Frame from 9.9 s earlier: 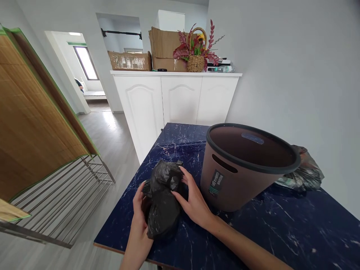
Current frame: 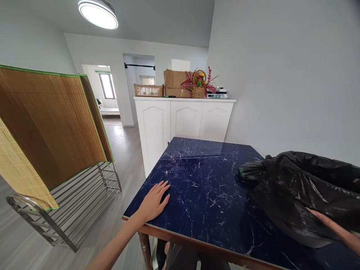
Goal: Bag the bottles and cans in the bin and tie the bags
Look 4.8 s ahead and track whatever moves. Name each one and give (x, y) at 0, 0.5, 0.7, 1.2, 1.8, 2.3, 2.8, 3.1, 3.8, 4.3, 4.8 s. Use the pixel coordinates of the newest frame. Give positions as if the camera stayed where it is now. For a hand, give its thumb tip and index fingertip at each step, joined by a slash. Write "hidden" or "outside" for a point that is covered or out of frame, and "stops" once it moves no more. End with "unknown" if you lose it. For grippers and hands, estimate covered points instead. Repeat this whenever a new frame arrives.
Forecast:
small translucent black trash bag: (249, 173) (249, 173) (249, 173) (249, 173) (249, 173) (249, 173) (258, 162) (253, 162) (214, 163) (215, 165) (207, 164)
left hand: (170, 196)/(172, 186) (170, 196)/(172, 186) (170, 196)/(172, 186) (170, 194)/(172, 184) (171, 194)/(173, 182) (171, 193)/(174, 181) (171, 193)/(175, 180) (171, 193)/(175, 180) (197, 166)/(198, 165) (205, 163)/(208, 157) (187, 154)/(184, 153)

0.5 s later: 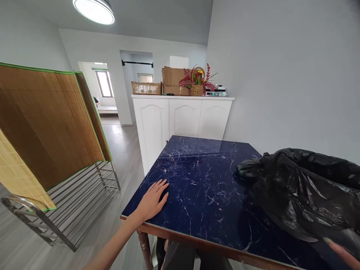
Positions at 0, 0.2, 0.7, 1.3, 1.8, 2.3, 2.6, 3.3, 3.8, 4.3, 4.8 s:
small translucent black trash bag: (249, 169) (249, 169) (249, 169) (249, 169) (249, 169) (257, 160) (252, 160) (213, 162) (214, 163) (206, 163) (207, 159)
left hand: (169, 195)/(171, 185) (169, 195)/(171, 185) (169, 193)/(171, 183) (170, 193)/(172, 181) (170, 192)/(173, 180) (170, 192)/(174, 179) (170, 192)/(174, 179) (196, 165)/(197, 163) (204, 161)/(207, 156) (186, 153)/(183, 151) (200, 169)/(202, 164)

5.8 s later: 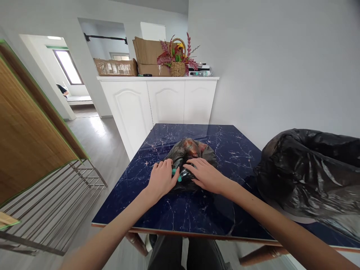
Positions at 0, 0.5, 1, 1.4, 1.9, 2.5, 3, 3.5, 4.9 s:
small translucent black trash bag: (190, 159) (195, 162) (190, 167) (191, 164) (191, 164) (191, 164) (189, 167) (191, 167) (193, 169)
clear water bottle with teal cap: (177, 170) (174, 155) (132, 140) (137, 149) stops
clear water bottle with teal cap: (186, 175) (196, 175) (198, 177) (209, 159) (184, 158) (118, 167) (124, 159) (127, 156) (128, 154)
orange soda can: hidden hidden hidden hidden hidden hidden hidden (192, 156) (111, 177)
left hand: (180, 169)/(175, 167) (173, 156)/(168, 152) (129, 117)/(123, 119) (138, 129)/(132, 133) (138, 139)/(132, 134) (132, 179)/(126, 171) (134, 167)/(124, 162) (138, 168)/(122, 159) (122, 176)/(112, 172)
right hand: (194, 177)/(183, 168) (205, 178)/(195, 167) (204, 180)/(197, 167) (202, 168)/(210, 147) (182, 159)/(185, 144) (186, 175)/(183, 177) (198, 164)/(194, 154) (190, 158)/(192, 152) (200, 169)/(192, 161)

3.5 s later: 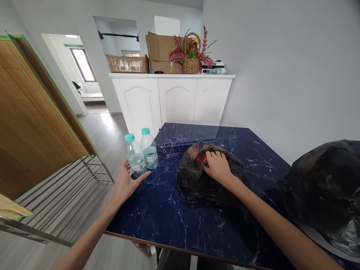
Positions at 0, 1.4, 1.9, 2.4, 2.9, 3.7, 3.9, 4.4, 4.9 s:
small translucent black trash bag: (206, 174) (208, 176) (211, 172) (215, 171) (217, 172) (231, 191) (232, 197) (221, 187) (221, 187)
orange soda can: (205, 160) (120, 180) (129, 178) (132, 178) stops
orange soda can: hidden hidden hidden hidden hidden (223, 170) (214, 172) (159, 209) (116, 202)
left hand: (148, 171)/(131, 159) (132, 180)/(121, 174) (138, 178)/(128, 174) (141, 180)/(130, 176) (129, 190)/(109, 179) (212, 180)/(206, 167) (216, 171)/(210, 163) (174, 215)/(160, 188) (134, 196)/(116, 190)
right hand: (204, 162)/(205, 156) (214, 176)/(205, 166) (220, 162)/(218, 148) (223, 159)/(223, 149) (221, 158)/(225, 152) (219, 176)/(227, 168) (216, 185)/(220, 173) (228, 176)/(228, 168) (233, 181)/(233, 172)

